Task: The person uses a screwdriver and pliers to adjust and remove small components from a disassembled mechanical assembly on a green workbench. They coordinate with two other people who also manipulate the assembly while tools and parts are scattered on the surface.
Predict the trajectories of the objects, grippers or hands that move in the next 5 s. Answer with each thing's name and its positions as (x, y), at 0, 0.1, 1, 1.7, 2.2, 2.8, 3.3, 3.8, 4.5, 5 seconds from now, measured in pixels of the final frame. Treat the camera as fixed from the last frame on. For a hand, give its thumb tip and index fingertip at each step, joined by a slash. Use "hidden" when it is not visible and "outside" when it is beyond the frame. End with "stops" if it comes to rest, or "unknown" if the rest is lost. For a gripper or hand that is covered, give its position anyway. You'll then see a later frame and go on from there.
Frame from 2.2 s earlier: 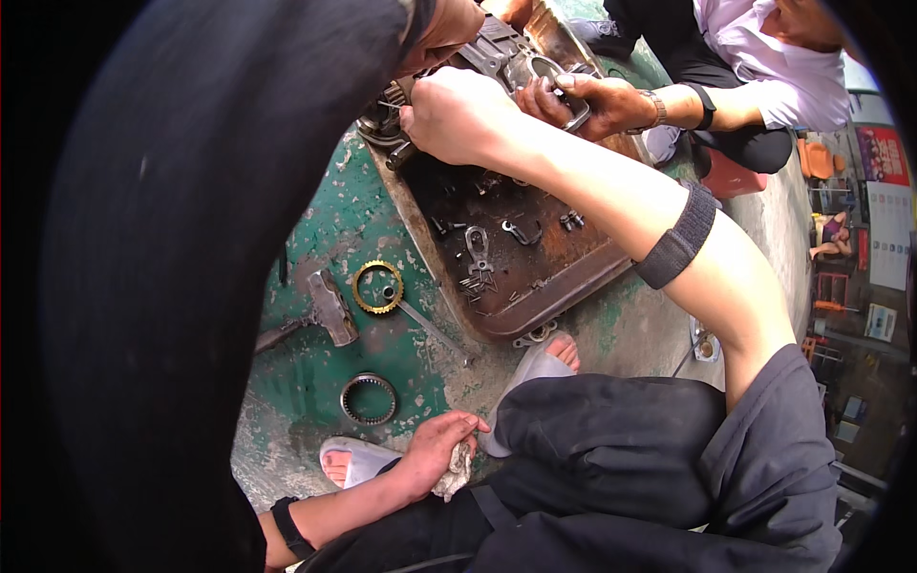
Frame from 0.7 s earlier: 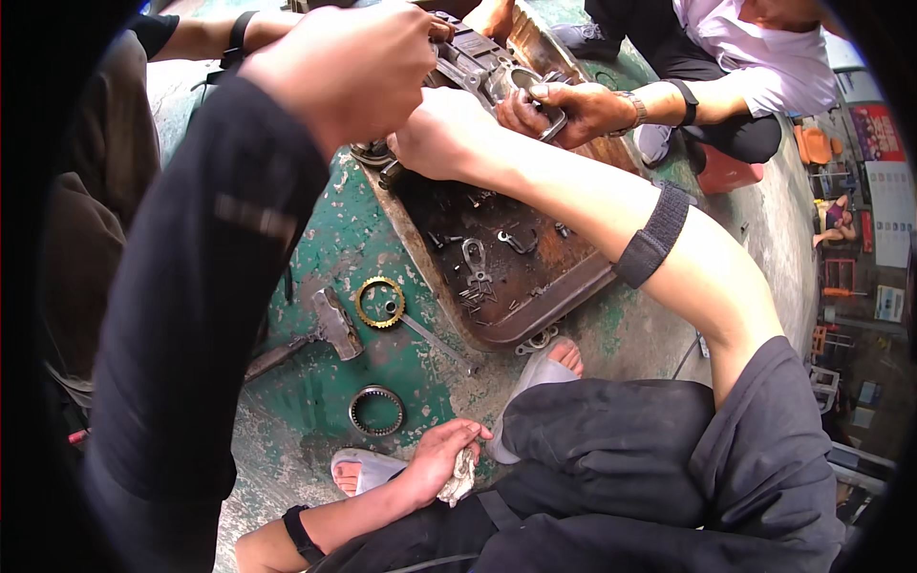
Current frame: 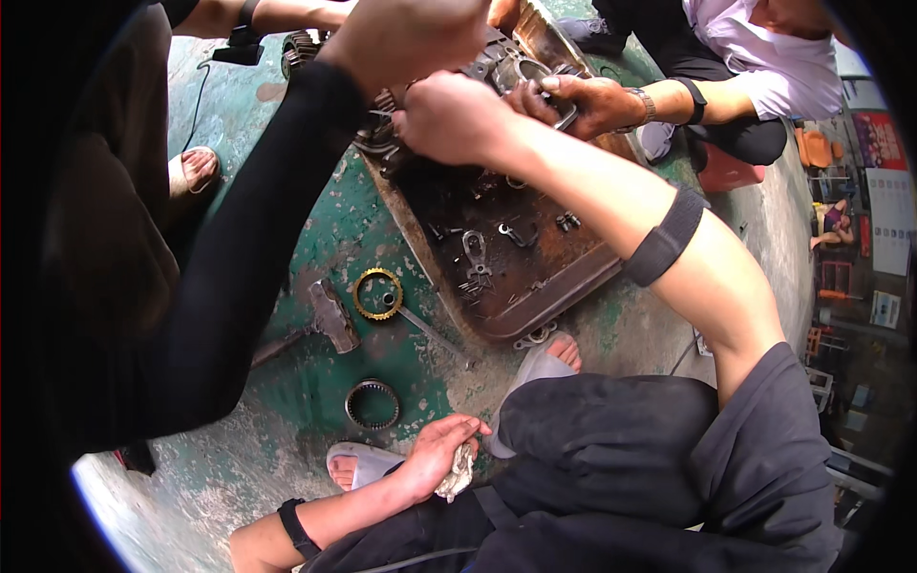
blue-handled bent screwdriver: hidden hidden hidden (345, 181) (345, 181) (345, 181) (345, 181) (345, 181) (345, 181) (418, 347)
small green-handled screwdriver: hidden hidden hidden (391, 119) (396, 117) (407, 115) (409, 110) (410, 111) (420, 110) (409, 119)
crumpled white rag: (457, 473) (457, 472) (456, 474) (457, 475) (463, 473) (474, 472) (482, 472) (483, 474) (439, 372) hidden
left hand: (473, 419)/(487, 432) (473, 420)/(487, 433) (472, 419)/(486, 431) (474, 420)/(489, 433) (479, 420)/(495, 432) (487, 420)/(503, 433) (494, 420)/(508, 431) (496, 423)/(510, 438) (428, 307)/(429, 302) (466, 360)/(464, 362)
right hand: (406, 120)/(424, 125) (418, 109)/(439, 119) (411, 127)/(424, 128) (398, 128)/(429, 133) (415, 129)/(430, 133) (407, 116)/(440, 121) (408, 112)/(446, 110) (410, 114)/(435, 112) (413, 115)/(442, 87) (386, 122)/(404, 88)

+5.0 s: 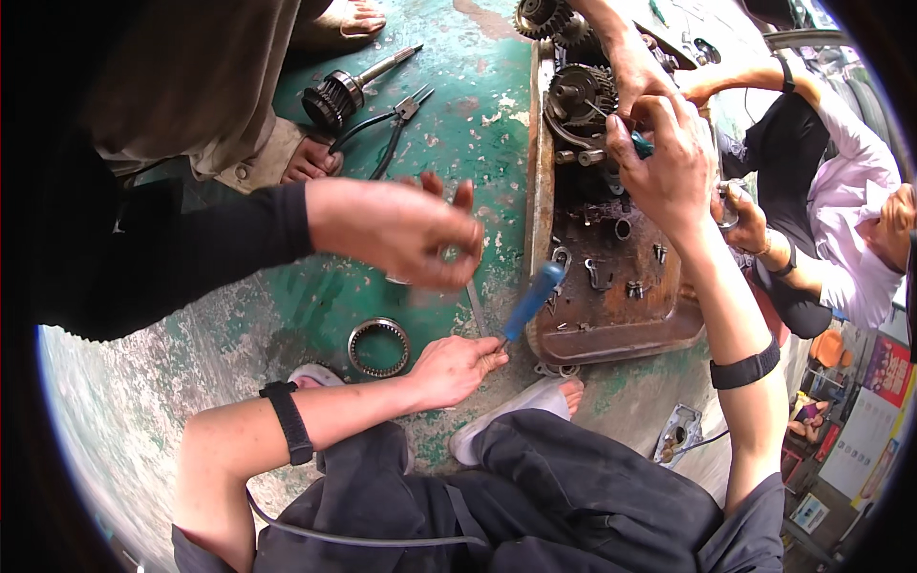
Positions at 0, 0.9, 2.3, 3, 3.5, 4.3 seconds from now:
blue-handled bent screwdriver: (516, 324) (514, 317) (646, 81) (627, 98) (652, 106) (669, 110)
left hand: (507, 357)/(496, 358) (507, 341)/(492, 341) (542, 447)/(540, 451) (597, 240)/(590, 218) (655, 204)/(669, 185) (672, 228)/(681, 205)
right hand: (610, 119)/(639, 106) (575, 280)/(571, 236) (653, 67)/(659, 62) (662, 127)/(668, 125) (664, 122)/(687, 118) (704, 130)/(714, 115)

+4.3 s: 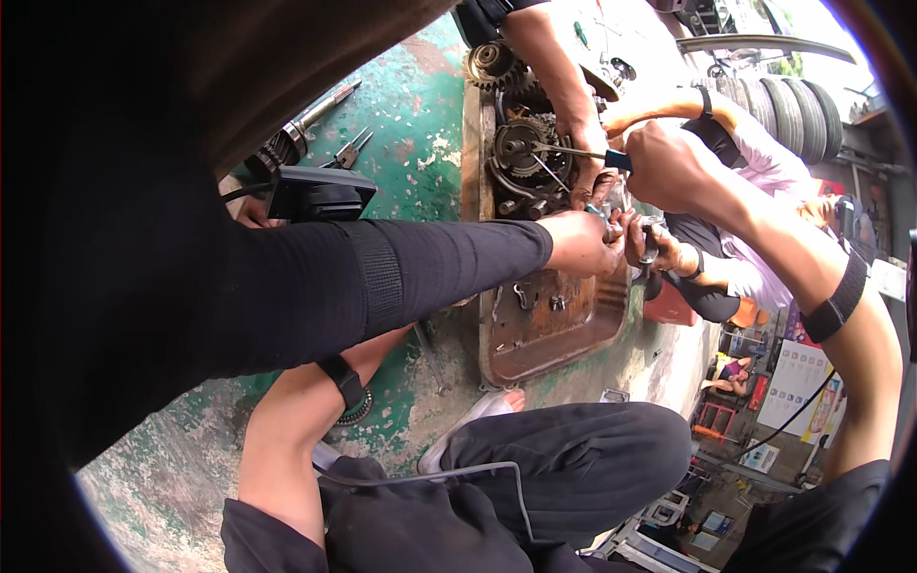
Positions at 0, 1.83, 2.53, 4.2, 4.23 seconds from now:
blue-handled bent screwdriver: (599, 156) (584, 150) (587, 143) (494, 237) (496, 231)
crumpled white rag: hidden (462, 296) (456, 328) hidden hidden
left hand: (593, 252)/(601, 231) (504, 255)/(487, 213) (490, 273)/(468, 263) (467, 237)/(461, 240) (472, 234)/(466, 235)
right hand: (632, 178)/(641, 163) (592, 166)/(611, 169) (595, 148)/(609, 130) (473, 286)/(484, 277) (473, 275)/(482, 269)

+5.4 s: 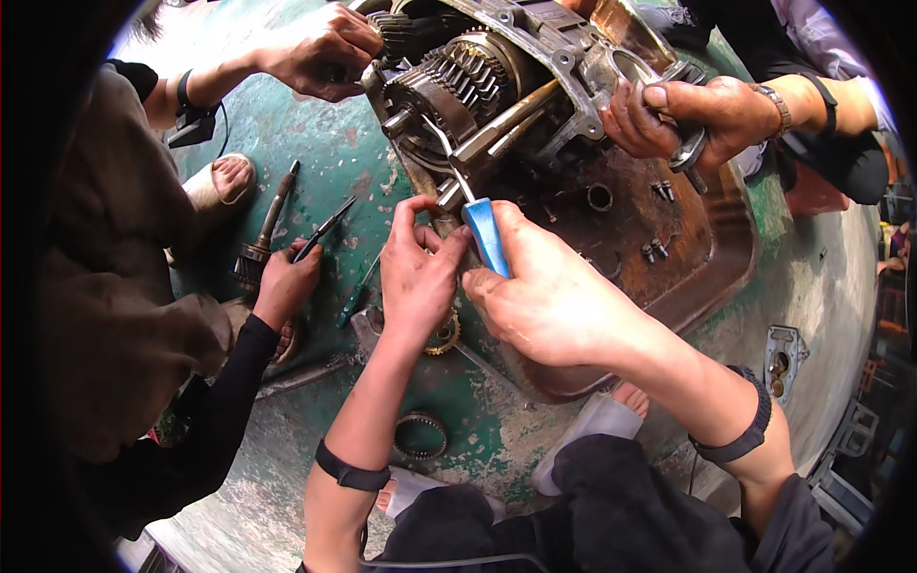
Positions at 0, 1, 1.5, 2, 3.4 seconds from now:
blue-handled bent screwdriver: (470, 196) (489, 207) (499, 231) (477, 206) (486, 193)
left hand: (464, 230)/(437, 211) (481, 231)/(457, 210) (480, 229)/(457, 209) (477, 230)/(456, 209) (478, 221)/(455, 188)
right hand: (475, 273)/(486, 241) (474, 269)/(482, 236) (480, 297)/(490, 244) (453, 268)/(477, 250) (472, 261)/(481, 228)

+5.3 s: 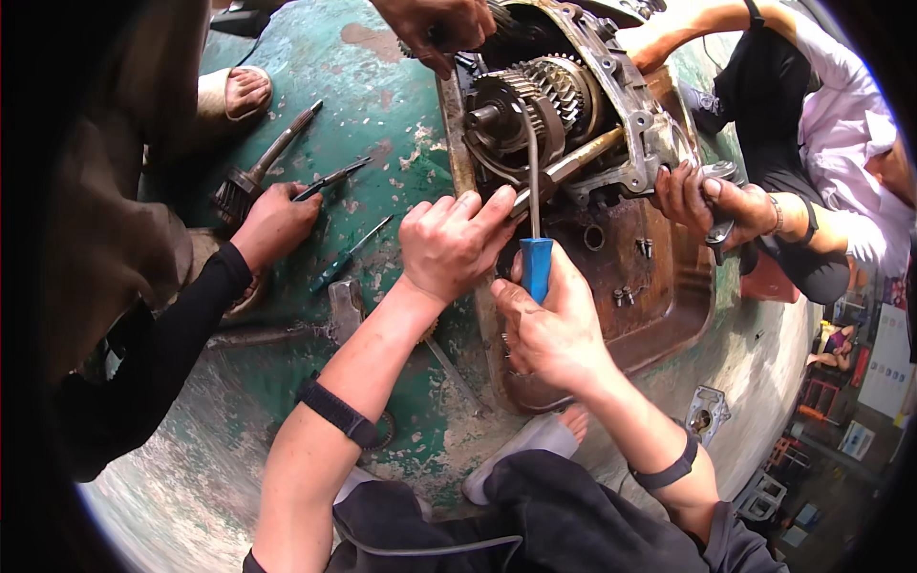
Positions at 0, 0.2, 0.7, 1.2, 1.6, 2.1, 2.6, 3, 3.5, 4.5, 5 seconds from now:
blue-handled bent screwdriver: (536, 226) (547, 231) (531, 226) (567, 204) (568, 209) (590, 172) (578, 54) (564, 73) (548, 93) (555, 80) (580, 86)
left hand: (508, 221)/(508, 189) (513, 221)/(512, 190) (520, 222)/(513, 187) (530, 206)/(511, 198) (534, 204)/(507, 205) (545, 200)/(519, 199) (554, 198)/(524, 200) stops
right hand: (496, 284)/(515, 271) (518, 247)/(524, 271) (528, 213)/(509, 246) (555, 180)/(556, 237) (562, 195)/(555, 242) (594, 206)/(603, 175) (598, 31)/(596, 35) (598, 64)/(602, 60) (598, 98)/(614, 107) (594, 54)/(603, 68) (607, 77)/(616, 82)

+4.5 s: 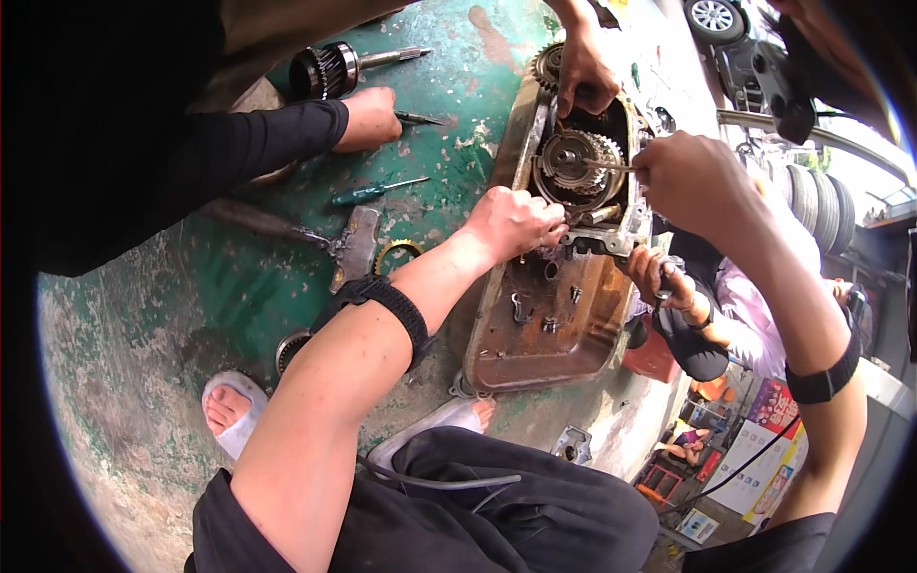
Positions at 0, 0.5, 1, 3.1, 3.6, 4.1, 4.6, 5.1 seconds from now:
blue-handled bent screwdriver: (628, 168) (629, 175) (551, 255) (414, 392) (416, 391) (434, 393) (430, 405) (402, 362)
crumpled white rag: hidden hidden hidden (390, 433) (395, 432) (418, 427) (409, 451) (414, 440)
left hand: (561, 230)/(543, 220) (561, 227)/(541, 221) (540, 222)/(530, 217) (452, 383)/(425, 419) (454, 390)/(433, 422) (459, 375)/(445, 404) (435, 378)/(443, 392) (427, 370)/(435, 370)
right hand: (662, 171)/(655, 177) (650, 181)/(648, 184) (559, 280)/(561, 253) unknown

